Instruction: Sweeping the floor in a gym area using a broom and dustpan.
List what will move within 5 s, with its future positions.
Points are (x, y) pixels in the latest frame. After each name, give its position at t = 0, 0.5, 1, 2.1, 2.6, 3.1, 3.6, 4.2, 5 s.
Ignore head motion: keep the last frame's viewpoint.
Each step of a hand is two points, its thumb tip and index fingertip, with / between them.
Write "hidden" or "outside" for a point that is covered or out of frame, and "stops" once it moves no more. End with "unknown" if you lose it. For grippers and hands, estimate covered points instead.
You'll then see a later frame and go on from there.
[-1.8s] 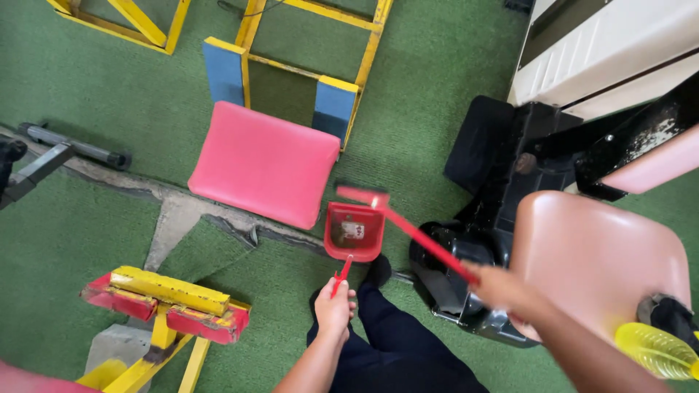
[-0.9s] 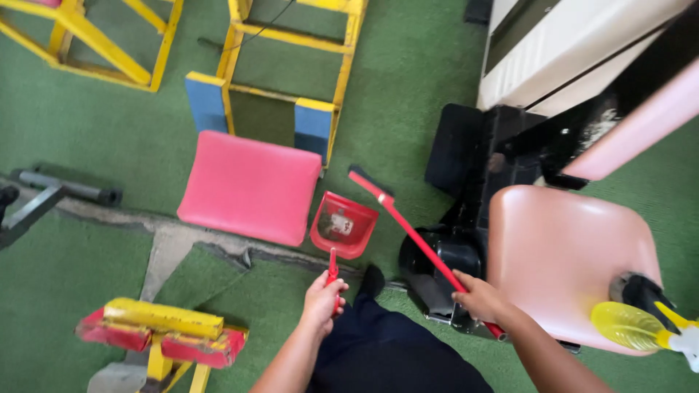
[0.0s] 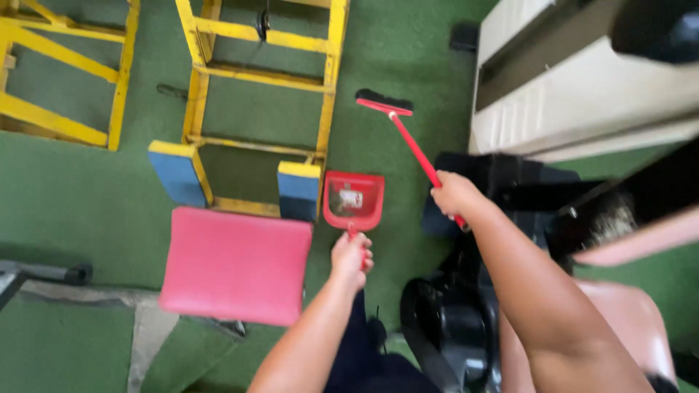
red broom with black bristles: (418, 155) (392, 128) (416, 158) (461, 92) (453, 146) (472, 109) (436, 179) (459, 53) (404, 33)
red long-handled dustpan: (353, 203) (348, 164) (351, 168) (385, 125) (392, 120) (396, 120) (394, 121) (405, 65) (367, 2)
left hand: (363, 233)/(361, 230) (383, 200)/(375, 195) (377, 217)/(365, 207) (393, 175)/(390, 168) (410, 157)/(394, 147) (412, 155)/(395, 147) (407, 156)/(391, 148) (379, 102)/(378, 98) (387, 26)/(384, 27)
right hand: (432, 190)/(432, 188) (398, 166)/(401, 159) (439, 186)/(439, 194) (488, 137)/(490, 126) (456, 178)/(456, 175) (501, 147)/(497, 134) (452, 220)/(447, 197) (469, 92)/(471, 81) (420, 67)/(417, 51)

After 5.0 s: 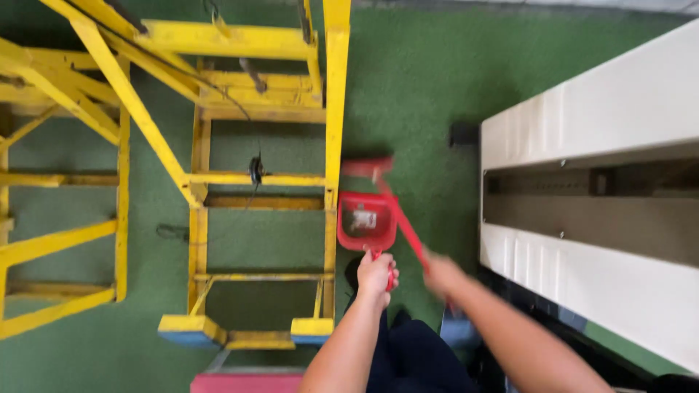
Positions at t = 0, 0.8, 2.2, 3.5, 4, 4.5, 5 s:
red broom with black bristles: (406, 227) (418, 143) (436, 130) (406, 142) (432, 180) (415, 216) (409, 163)
left hand: (390, 254)/(386, 248) (392, 257)/(380, 244) (401, 273)/(385, 263) (396, 259)/(391, 250) (398, 256)/(391, 244) (400, 257)/(392, 246) (401, 265)/(395, 253)
right hand: (427, 273)/(421, 246) (439, 179)/(436, 163) (500, 171)/(485, 151) (440, 182)/(446, 167) (507, 205)/(482, 179) (481, 239)/(450, 221) (445, 189)/(455, 194)

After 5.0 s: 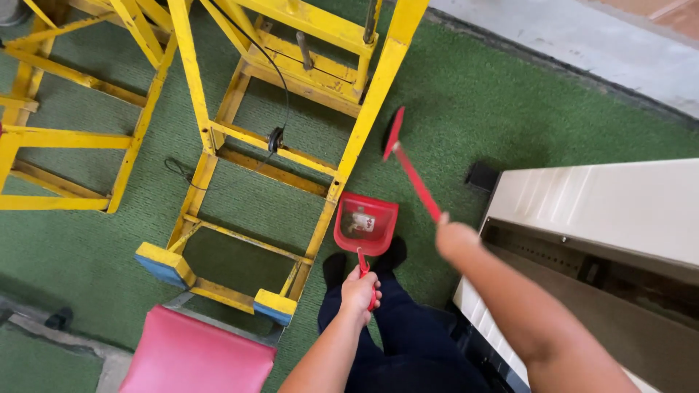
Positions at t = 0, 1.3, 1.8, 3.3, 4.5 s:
red broom with black bristles: (418, 186) (452, 212) (403, 241) (462, 309) (412, 315)
red long-handled dustpan: (365, 226) (358, 230) (355, 230) (491, 165) (511, 143)
left hand: (375, 277)/(373, 265) (372, 280)/(371, 266) (364, 282)/(355, 263) (465, 166)/(463, 168) (485, 123)/(484, 129)
right hand: (442, 222)/(450, 230) (526, 257)/(523, 250) (425, 275)/(433, 282) (445, 359)/(446, 352) (380, 338)/(385, 343)

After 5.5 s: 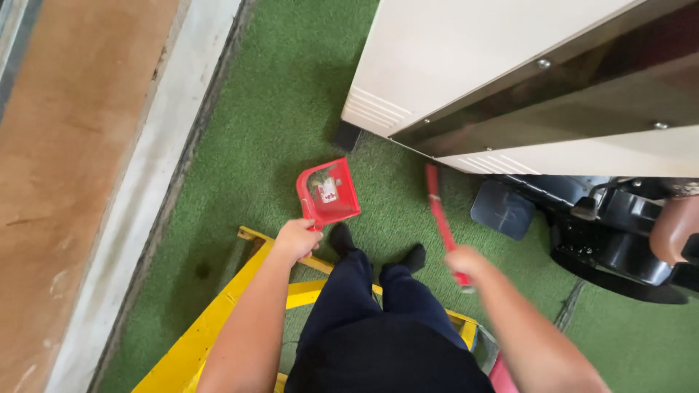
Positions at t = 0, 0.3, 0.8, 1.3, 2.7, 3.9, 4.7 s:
red broom with black bristles: (443, 227) (401, 235) (343, 88) (325, 160) (278, 18) (239, 135) (94, 211)
red long-handled dustpan: (329, 194) (312, 187) (244, 161) (231, 146) (183, 169) (155, 184) (155, 232)
left hand: (319, 235)/(316, 221) (294, 240)/(291, 226) (252, 216)/(246, 208) (252, 180)/(247, 174) (194, 218)/(196, 215) (182, 214)/(185, 209) (208, 240)/(210, 242)
right hand: (448, 260)/(449, 265) (434, 273)/(427, 255) (386, 138)/(385, 112) (366, 181)/(357, 164) (305, 50)/(312, 53) (282, 134)/(275, 130) (120, 163)/(103, 168)

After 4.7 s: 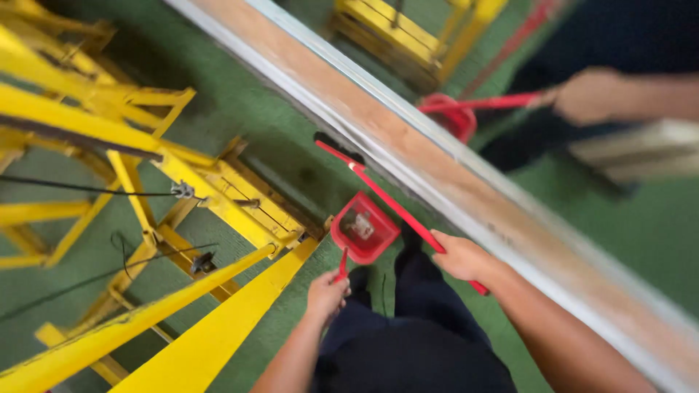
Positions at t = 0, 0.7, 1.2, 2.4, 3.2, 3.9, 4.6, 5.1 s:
red broom with black bristles: (398, 210) (365, 167) (420, 212) (430, 233) (328, 343) (327, 306) (288, 330) (298, 323)
red long-handled dustpan: (364, 229) (355, 217) (361, 242) (347, 352) (339, 383) (332, 379) (322, 387) (320, 389)
left hand: (346, 281)/(342, 270) (384, 260)/(374, 259) (377, 313)/(368, 303) outside/(358, 387) outside outside/(368, 391) outside outside
right hand: (433, 257)/(430, 228) (408, 189)/(399, 180) (469, 220)/(460, 215) (470, 249)/(460, 239) (386, 318)/(364, 307) (384, 279)/(362, 269) (317, 312)/(301, 301) (331, 299)/(311, 295)

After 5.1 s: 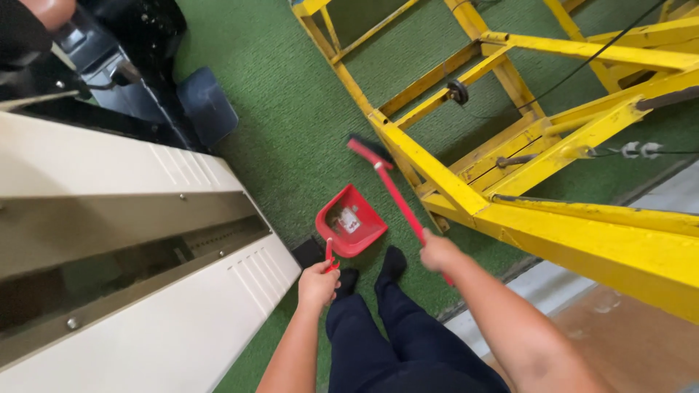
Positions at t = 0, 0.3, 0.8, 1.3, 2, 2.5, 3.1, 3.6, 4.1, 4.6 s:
red broom with black bristles: (402, 204) (413, 207) (405, 202) (405, 210) (383, 214) (400, 224) (397, 200) (393, 200) (401, 221) (399, 227)
right hand: (423, 249)/(426, 226) (438, 260)/(444, 235) (428, 252)/(432, 230) (432, 258)/(436, 235) (429, 270)/(428, 245) (437, 270)/(437, 246) (433, 250)/(433, 225) (433, 249)/(432, 223) (440, 262)/(440, 238) (438, 271)/(436, 247)

